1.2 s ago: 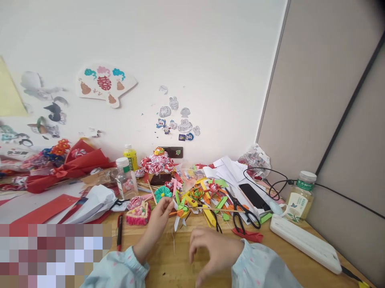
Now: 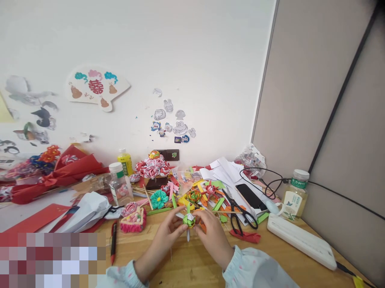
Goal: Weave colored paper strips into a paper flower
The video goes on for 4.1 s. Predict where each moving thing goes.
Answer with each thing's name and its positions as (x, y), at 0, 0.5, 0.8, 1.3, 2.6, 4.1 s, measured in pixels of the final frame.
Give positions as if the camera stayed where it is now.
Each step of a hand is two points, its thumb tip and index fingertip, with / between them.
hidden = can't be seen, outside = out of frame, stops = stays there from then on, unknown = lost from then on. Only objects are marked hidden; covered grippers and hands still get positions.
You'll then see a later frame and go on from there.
left hand: (188, 224)/(187, 206) (188, 222)/(192, 211) (189, 225)/(193, 210) (189, 226)/(191, 210) (180, 215)/(180, 214) (179, 211)/(184, 214)
right hand: (199, 227)/(192, 217) (194, 227)/(191, 214) (194, 229)/(191, 217) (195, 226)/(191, 212) (199, 219)/(196, 213) (200, 215)/(196, 212)

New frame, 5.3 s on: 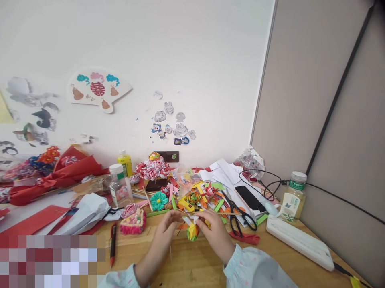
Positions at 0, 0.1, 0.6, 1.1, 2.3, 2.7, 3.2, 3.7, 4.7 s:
multicolored woven paper flower: (192, 229) (191, 230) (190, 233) (192, 235) (193, 252) (193, 255) (194, 252) stops
left hand: (180, 220)/(181, 215) (181, 219)/(184, 214) (189, 229)/(191, 228) (189, 232)/(189, 234) (192, 241)/(192, 239) (192, 244)/(190, 242) (192, 235)/(192, 232) (191, 231)/(186, 235) (191, 230)/(185, 232)
right hand: (197, 219)/(193, 217) (196, 221)/(193, 218) (195, 229)/(194, 225) (193, 233)/(195, 231) (195, 240)/(194, 236) (195, 243)/(193, 241) (193, 239)/(190, 238) (194, 237)/(189, 242) (200, 239)/(187, 247)

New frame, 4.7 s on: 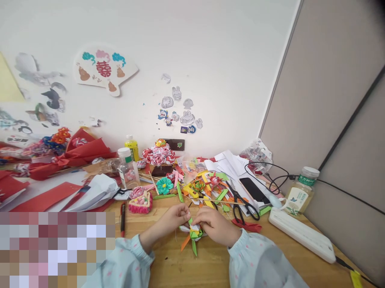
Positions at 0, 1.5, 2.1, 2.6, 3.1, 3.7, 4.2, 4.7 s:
multicolored woven paper flower: (195, 232) (197, 221) (197, 219) (198, 217) (195, 210) (196, 218) (198, 211) (199, 212)
left hand: (195, 214)/(189, 216) (196, 215)/(198, 211) (194, 216)/(198, 214) (193, 217)/(197, 209) (185, 205)/(188, 210) (194, 213)/(196, 208) (193, 215)/(199, 207) (193, 218)/(198, 204)
right hand: (203, 222)/(190, 228) (198, 212)/(197, 210) (197, 212)/(197, 211) (197, 213)/(197, 210) (200, 212)/(197, 206) (199, 211)/(197, 212) (201, 209)/(198, 206) (202, 207)/(200, 207)

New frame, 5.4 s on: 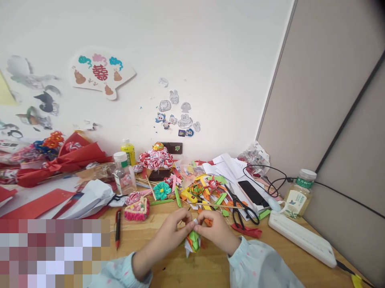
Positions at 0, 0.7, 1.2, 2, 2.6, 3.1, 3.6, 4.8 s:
multicolored woven paper flower: (192, 239) (193, 243) (193, 245) (192, 241) (188, 234) (188, 233) (187, 234) (196, 224)
left hand: (195, 222)/(192, 228) (193, 228)/(192, 235) (189, 232)/(190, 237) (196, 226)/(192, 227) (192, 214)/(186, 222) (188, 213)/(186, 222) (187, 212)/(183, 222) (191, 220)/(197, 212)
right hand: (194, 226)/(198, 229) (194, 232)/(197, 233) (192, 231)/(194, 236) (194, 228)/(192, 232) (191, 225)/(188, 227) (186, 235)/(184, 227) (187, 236)/(185, 230) (199, 217)/(196, 215)

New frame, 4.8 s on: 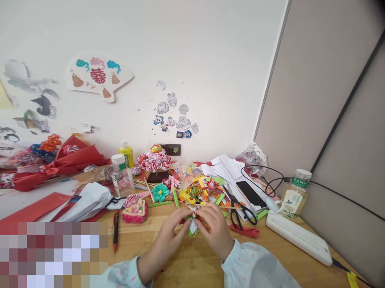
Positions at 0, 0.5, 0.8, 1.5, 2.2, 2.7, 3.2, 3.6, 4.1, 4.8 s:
multicolored woven paper flower: (193, 226) (193, 225) (192, 224) (194, 229) (196, 226) (196, 227) (196, 227) (196, 227) (197, 227) (190, 244)
left hand: (189, 221)/(195, 214) (189, 224)/(192, 219) (186, 222)/(190, 218) (190, 223)/(195, 224) (189, 225)/(195, 224) (190, 227)/(196, 225) (190, 228)/(196, 224) (191, 228)/(196, 225) (191, 229)/(196, 226) (194, 226)/(192, 235)
right hand: (196, 218)/(193, 216) (194, 221)/(193, 216) (196, 216)/(196, 211) (192, 221)/(195, 219) (194, 224)/(196, 221) (194, 225)/(197, 222) (196, 223)/(197, 222) (197, 223)/(198, 220) (196, 224)/(199, 222) (188, 230)/(196, 232)

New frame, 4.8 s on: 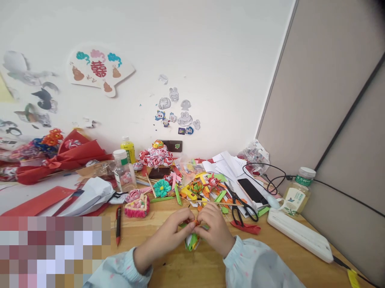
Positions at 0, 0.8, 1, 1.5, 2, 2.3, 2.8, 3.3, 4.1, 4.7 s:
multicolored woven paper flower: (192, 238) (194, 243) (194, 242) (194, 242) (193, 243) (194, 244) (195, 245) (194, 248) (194, 245) (192, 239)
left hand: (196, 222)/(194, 230) (196, 224)/(192, 227) (195, 224)/(193, 227) (193, 229)/(193, 227) (196, 230)/(192, 230) (196, 232)/(191, 232) (193, 237)/(192, 232) (192, 238)/(190, 235) (192, 234)/(190, 234) (192, 217)/(193, 221)
right hand: (190, 226)/(198, 227) (190, 229)/(196, 225) (191, 229)/(196, 224) (194, 226)/(198, 224) (193, 230)/(196, 226) (192, 235)/(195, 227) (192, 237)/(194, 228) (193, 239)/(195, 232) (197, 234)/(193, 232) (196, 225)/(191, 225)

